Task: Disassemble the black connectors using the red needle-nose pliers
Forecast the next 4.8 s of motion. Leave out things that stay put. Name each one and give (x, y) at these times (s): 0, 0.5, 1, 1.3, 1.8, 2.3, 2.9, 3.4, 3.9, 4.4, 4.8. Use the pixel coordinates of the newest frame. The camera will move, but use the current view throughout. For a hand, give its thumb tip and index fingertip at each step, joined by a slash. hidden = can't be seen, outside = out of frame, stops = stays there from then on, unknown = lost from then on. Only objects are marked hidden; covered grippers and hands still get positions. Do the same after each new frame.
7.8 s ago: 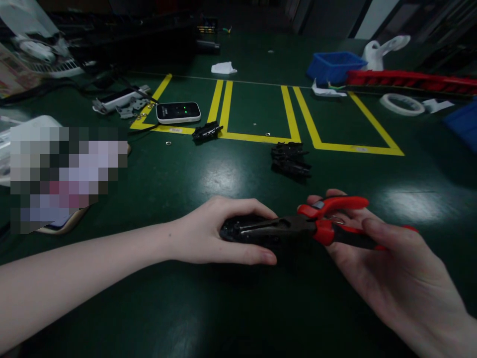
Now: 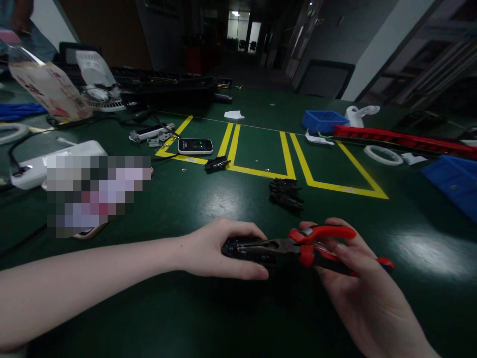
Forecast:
red-handled needle-nose pliers: (302, 248) (301, 248) (301, 249) (301, 248) (301, 250) (312, 244) (318, 240) (317, 237) (326, 253) (316, 255) (312, 254)
black plastic connector: (247, 250) (246, 250) (247, 251) (248, 250) (248, 250) (249, 249) (250, 233) (251, 245) (247, 241) (246, 239) (245, 245)
left hand: (272, 284)/(270, 260) (269, 289)/(271, 261) (272, 296)/(268, 262) (270, 292)/(271, 259) (272, 291)/(270, 257) (267, 288)/(269, 260) (262, 259)/(273, 209) (258, 298)/(282, 219) (253, 303)/(268, 229) (258, 302)/(265, 227) (258, 306)/(279, 216)

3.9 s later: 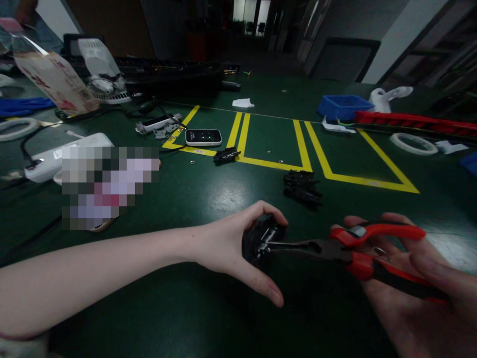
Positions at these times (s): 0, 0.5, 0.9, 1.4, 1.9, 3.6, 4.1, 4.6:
red-handled needle-nose pliers: (353, 254) (341, 256) (337, 255) (343, 256) (348, 261) hidden (351, 255) (345, 254)
left hand: (272, 307)/(285, 226) (278, 307)/(282, 224) (278, 311)/(298, 212) (272, 309)/(289, 230) (277, 305)/(295, 221) (285, 284)/(283, 221) (289, 283)/(282, 222) (287, 291)/(282, 221)
right hand: (396, 239)/(383, 218) (376, 247)/(378, 224) (375, 245)/(375, 223) (388, 247)/(386, 225) (392, 254)/(402, 226) unknown

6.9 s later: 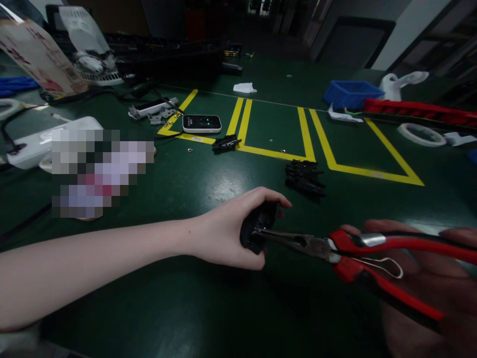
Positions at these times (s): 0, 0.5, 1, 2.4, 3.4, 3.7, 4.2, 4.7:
red-handled needle-nose pliers: hidden hidden (350, 259) (364, 245) (362, 253) (352, 240) (347, 244) (342, 240)
left hand: (268, 260)/(290, 209) (280, 274)/(286, 214) (288, 274)/(284, 220) (280, 278)/(281, 221) (282, 274)/(280, 225) (285, 267)/(281, 209) (260, 279)/(289, 215) (261, 269)/(301, 226)

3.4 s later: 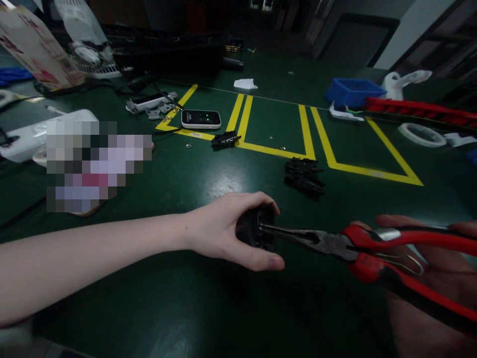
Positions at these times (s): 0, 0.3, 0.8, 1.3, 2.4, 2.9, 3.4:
red-handled needle-nose pliers: (361, 252) (350, 239) (345, 242) (340, 238) stops
left hand: (279, 272)/(278, 223) (282, 265)/(280, 207) (256, 276)/(287, 212) (258, 266)/(300, 224) (255, 272)/(300, 239) (266, 267)/(299, 224) (276, 273)/(304, 229)
right hand: (436, 277)/(436, 225) (419, 230)/(403, 216) (380, 232)/(375, 212) (389, 235)/(380, 214) (386, 232)/(377, 218) (397, 232)/(381, 214) (374, 234)/(372, 212)

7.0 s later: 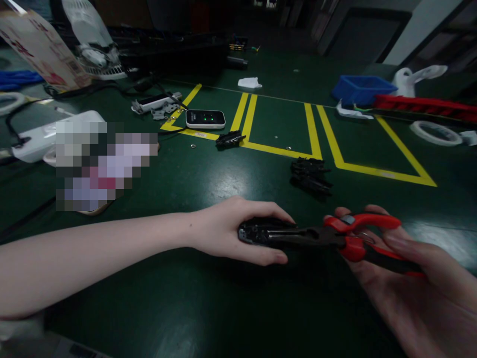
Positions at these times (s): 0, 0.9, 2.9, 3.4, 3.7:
red-handled needle-nose pliers: (347, 239) (342, 241) (334, 242) (335, 243) (325, 243)
left hand: (285, 267)/(296, 233) (285, 279)/(307, 243) (295, 292)/(281, 253) (292, 290)/(284, 253) (296, 293)/(282, 252)
right hand: (374, 228)/(368, 210) (379, 237)/(370, 211) (362, 234)/(360, 205) (378, 238)/(379, 213) (353, 230)/(352, 209)

